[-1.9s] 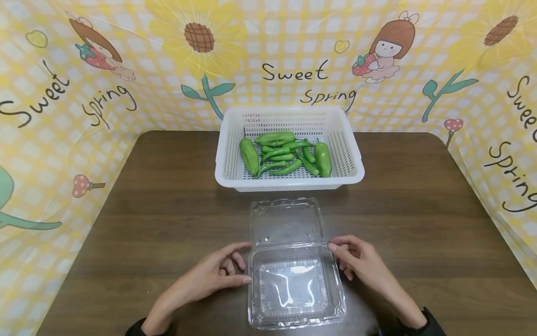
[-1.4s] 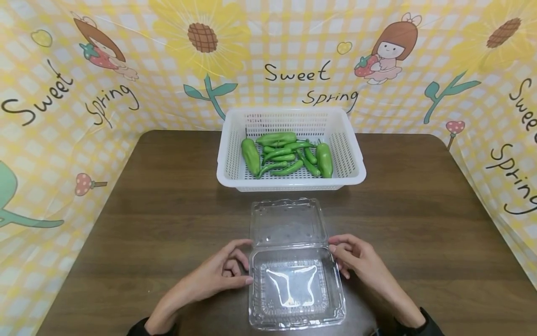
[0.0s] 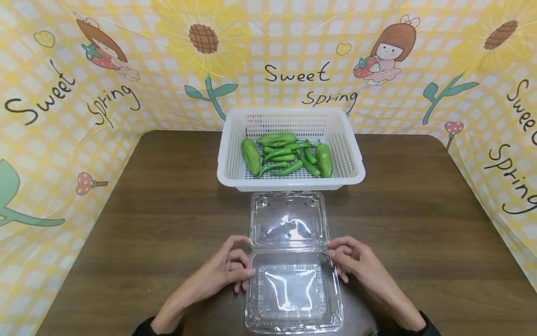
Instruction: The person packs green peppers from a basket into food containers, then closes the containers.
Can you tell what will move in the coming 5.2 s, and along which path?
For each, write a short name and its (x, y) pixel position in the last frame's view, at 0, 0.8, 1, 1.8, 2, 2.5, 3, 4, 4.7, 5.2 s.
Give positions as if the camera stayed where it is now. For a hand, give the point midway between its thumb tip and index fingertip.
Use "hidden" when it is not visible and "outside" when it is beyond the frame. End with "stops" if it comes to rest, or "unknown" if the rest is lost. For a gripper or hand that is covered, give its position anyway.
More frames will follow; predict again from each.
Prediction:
clear plastic clamshell container: (291, 262) (293, 264) (293, 264) (291, 264) (290, 263) (287, 261) (282, 259) (267, 252) (255, 247) (246, 244)
left hand: (245, 255) (246, 258) (246, 258) (247, 261) (246, 258) (243, 254) (240, 252) (228, 247) (214, 242) (206, 239)
right hand: (319, 249) (321, 252) (321, 252) (319, 252) (317, 252) (313, 249) (309, 245) (293, 236) (280, 230) (271, 226)

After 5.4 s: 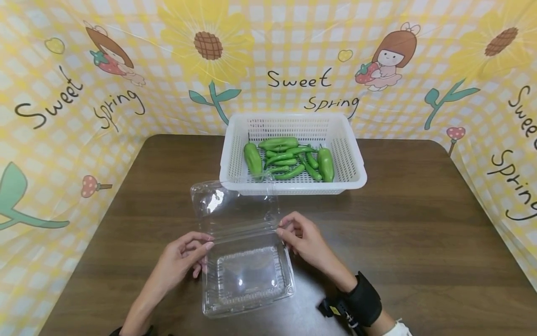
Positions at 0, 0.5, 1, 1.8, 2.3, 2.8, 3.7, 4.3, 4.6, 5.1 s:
clear plastic clamshell container: (244, 246) (240, 244) (238, 243) (233, 238) (230, 235) stops
left hand: (205, 242) (200, 241) (198, 240) (196, 235) (194, 232) stops
right hand: (270, 229) (266, 226) (263, 225) (258, 220) (255, 216) (254, 216) (281, 154) (278, 143) (276, 149) (274, 156)

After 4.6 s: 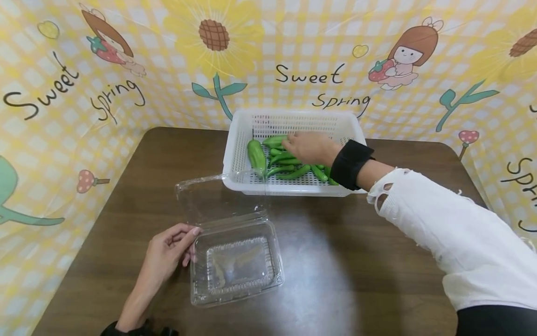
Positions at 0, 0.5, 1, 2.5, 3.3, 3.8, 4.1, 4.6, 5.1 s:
pair of slim green peppers: (285, 159) (285, 159) (281, 161) (284, 159) (290, 157) (292, 155) (295, 155) (299, 157) (304, 159)
right hand: (281, 148) (280, 155) (281, 159) (284, 160) (288, 158) (286, 153) (289, 153) (295, 161) (298, 164)

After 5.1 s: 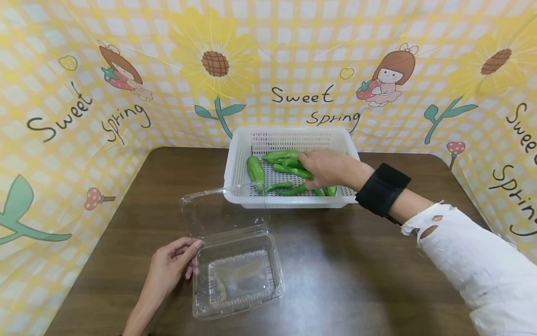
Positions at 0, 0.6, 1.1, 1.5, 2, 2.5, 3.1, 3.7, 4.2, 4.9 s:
pair of slim green peppers: (299, 170) (302, 174) (305, 181) (299, 194) (279, 219) (259, 240) (240, 261) (234, 272) (234, 277) (234, 280)
right hand: (294, 175) (295, 179) (300, 185) (296, 199) (280, 222) (261, 243) (245, 264) (240, 275) (237, 279) (238, 284)

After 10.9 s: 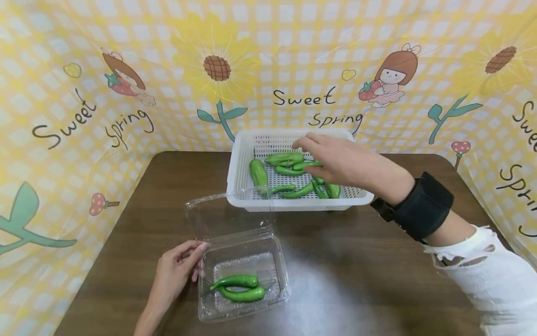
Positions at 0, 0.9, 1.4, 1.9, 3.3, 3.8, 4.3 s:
right hand: (289, 162) (295, 162) (287, 178) (285, 181) (283, 190) stops

